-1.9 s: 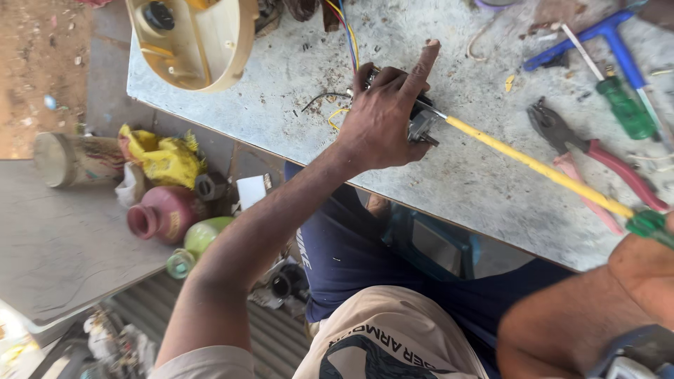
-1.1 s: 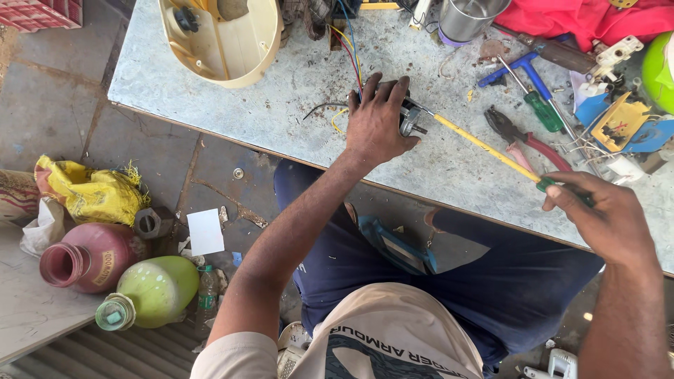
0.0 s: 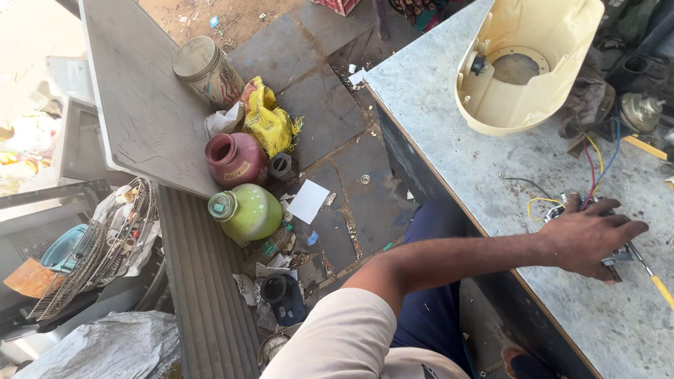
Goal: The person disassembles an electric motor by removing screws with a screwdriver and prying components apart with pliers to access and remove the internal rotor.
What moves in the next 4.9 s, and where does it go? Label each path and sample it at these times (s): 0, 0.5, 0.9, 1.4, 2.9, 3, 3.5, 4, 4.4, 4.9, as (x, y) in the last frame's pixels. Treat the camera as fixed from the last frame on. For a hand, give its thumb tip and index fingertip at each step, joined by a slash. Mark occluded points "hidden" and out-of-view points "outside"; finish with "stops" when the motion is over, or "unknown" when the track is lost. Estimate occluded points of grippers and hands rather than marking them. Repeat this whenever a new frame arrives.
small electric motor with wires: (595, 237) (593, 235) (605, 225) (619, 226) (598, 231) (595, 231) (593, 232) (594, 221) (607, 230) (612, 226)
long yellow screwdriver with green handle: outside outside outside outside outside (672, 356) (667, 358) (673, 356) (664, 363) (666, 357)
left hand: (610, 282)/(646, 225) (602, 277)/(642, 221) (603, 265)/(655, 214) (610, 270)/(661, 219) (595, 261)/(605, 211) (589, 261)/(599, 208) (584, 262)/(601, 207) (586, 259)/(601, 199) (592, 262)/(620, 198) (592, 258)/(625, 194)

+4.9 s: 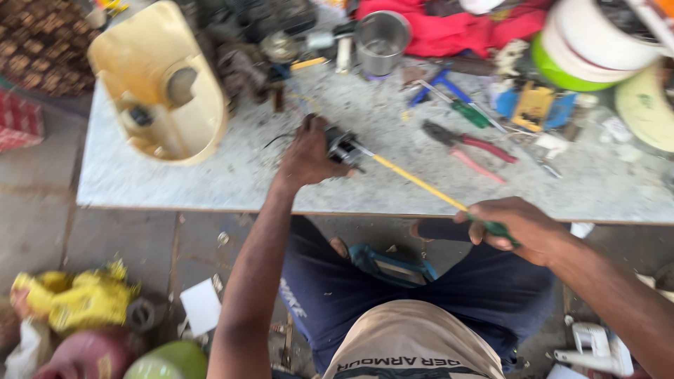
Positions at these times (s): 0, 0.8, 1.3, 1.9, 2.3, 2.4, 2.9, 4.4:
right hand: (474, 209)/(463, 218) (468, 217)/(462, 214) (475, 211)/(462, 217) (471, 210)/(463, 212) (472, 218)/(479, 197) (470, 215)/(472, 208) (467, 222)/(472, 202) (471, 218)/(477, 205)

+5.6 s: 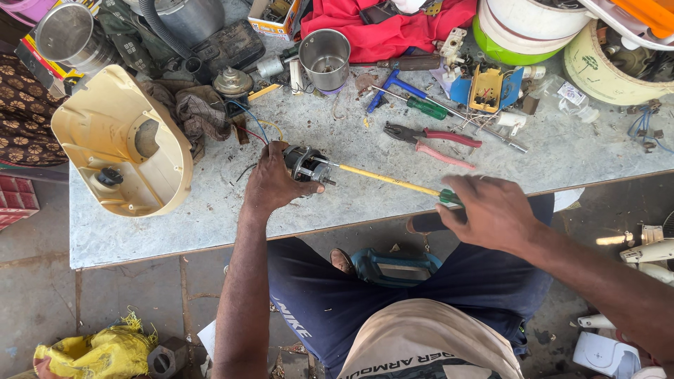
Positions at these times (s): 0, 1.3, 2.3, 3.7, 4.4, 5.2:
long yellow screwdriver with green handle: (400, 183) (400, 170) (401, 147) (402, 131) (400, 115) (390, 125)
left hand: (322, 194)/(282, 147) (328, 187)/(279, 155) (332, 181)/(278, 159) (322, 199)/(275, 151) stops
right hand: (447, 205)/(449, 185) (446, 181)/(452, 164) (413, 155)/(427, 140) (403, 129)/(413, 128) (403, 118)/(406, 113) (315, 151)/(317, 146)

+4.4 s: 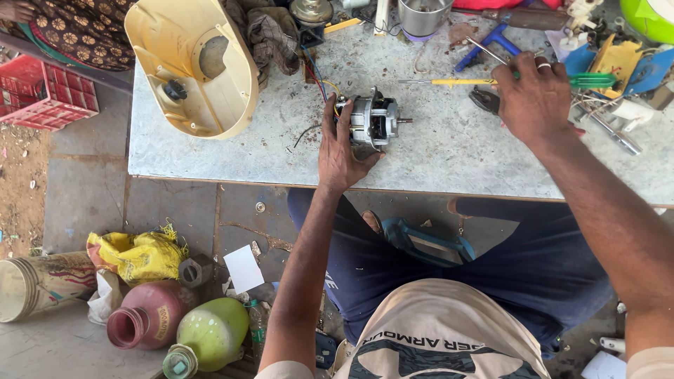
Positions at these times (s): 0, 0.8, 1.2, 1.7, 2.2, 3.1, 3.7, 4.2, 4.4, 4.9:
small electric motor with wires: (370, 120) (368, 124) (369, 124) (369, 124) (369, 124) (368, 111) (372, 112) (384, 108) (384, 112) (379, 114)
long yellow screwdriver with green handle: (505, 81) (493, 90) (493, 90) (493, 90) (493, 90) (493, 90) (502, 92) (525, 95) (524, 121) (477, 174)
left hand: (382, 157)/(349, 100) (382, 157)/(348, 101) (382, 158)/(349, 102) (383, 159)/(350, 102) (382, 157)/(350, 102) (363, 149)/(355, 100) (385, 152)/(362, 104) (399, 134)/(376, 91) (403, 132)/(379, 92) (407, 123)/(374, 98)
right hand: (499, 85)/(504, 80) (386, 103)/(389, 98) (388, 102)/(388, 97) (392, 102)/(391, 99) (389, 103)/(390, 98) (479, 92)/(483, 86) (539, 98)/(540, 96) (539, 126)/(547, 104) (545, 160)/(545, 147) (505, 208)/(495, 187)

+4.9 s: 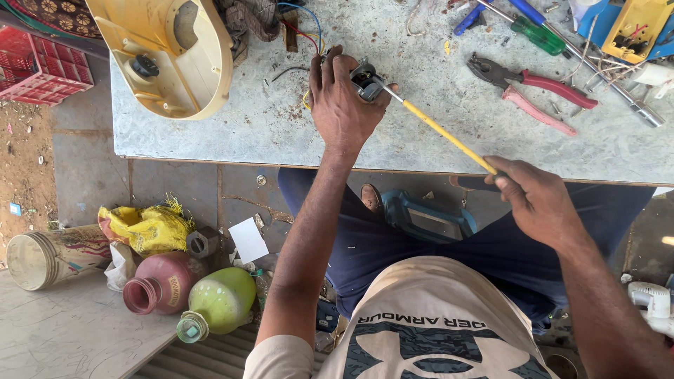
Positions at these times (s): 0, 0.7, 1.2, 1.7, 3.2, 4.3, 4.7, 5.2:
small electric motor with wires: (359, 81) (358, 82) (357, 81) (357, 80) (358, 87) (353, 88) (358, 74) (349, 65)
long yellow screwdriver with green handle: (460, 145) (455, 142) (459, 137) (467, 132) (461, 128) (491, 98) (501, 103) (495, 103)
left hand: (391, 89)/(351, 63) (383, 93)/(355, 62) (382, 97)/(353, 60) (383, 101)/(350, 45) (358, 69)/(355, 58) (365, 123)/(328, 77) (367, 106)/(336, 52) (366, 98)/(314, 80)
right hand: (497, 180)/(487, 157) (502, 171)/(484, 154) (510, 157)/(492, 147) (507, 167)/(519, 140) (505, 167)/(509, 146) (500, 129)/(516, 119) (533, 138)/(549, 127) (534, 142)/(546, 135)

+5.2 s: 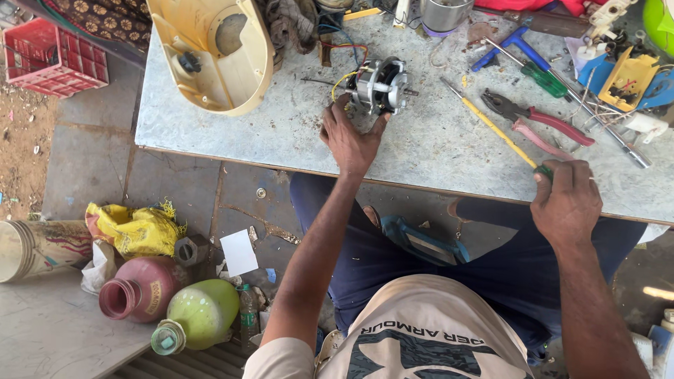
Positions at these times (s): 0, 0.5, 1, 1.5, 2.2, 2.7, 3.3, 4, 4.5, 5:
small electric motor with wires: (379, 86) (382, 86) (377, 90) (380, 91) (380, 82) (381, 82) (381, 83) (386, 84) (383, 90) (380, 102)
left hand: (390, 117)/(345, 95) (389, 115)/(353, 97) (384, 120)/(355, 99) (363, 111)/(357, 100) (367, 107)/(358, 89) (367, 105)/(359, 88) (369, 104)/(360, 88) (370, 105)/(361, 89) (370, 108)/(362, 92) (365, 124)/(351, 104)
right hand: (538, 176)/(549, 170) (414, 132)/(410, 124) (388, 114)/(389, 104) (390, 114)/(391, 102) (398, 105)/(397, 89) (397, 103)/(398, 87) (399, 104)/(400, 86) (401, 104)/(402, 88) (406, 103)/(409, 97) (471, 109)/(472, 103)

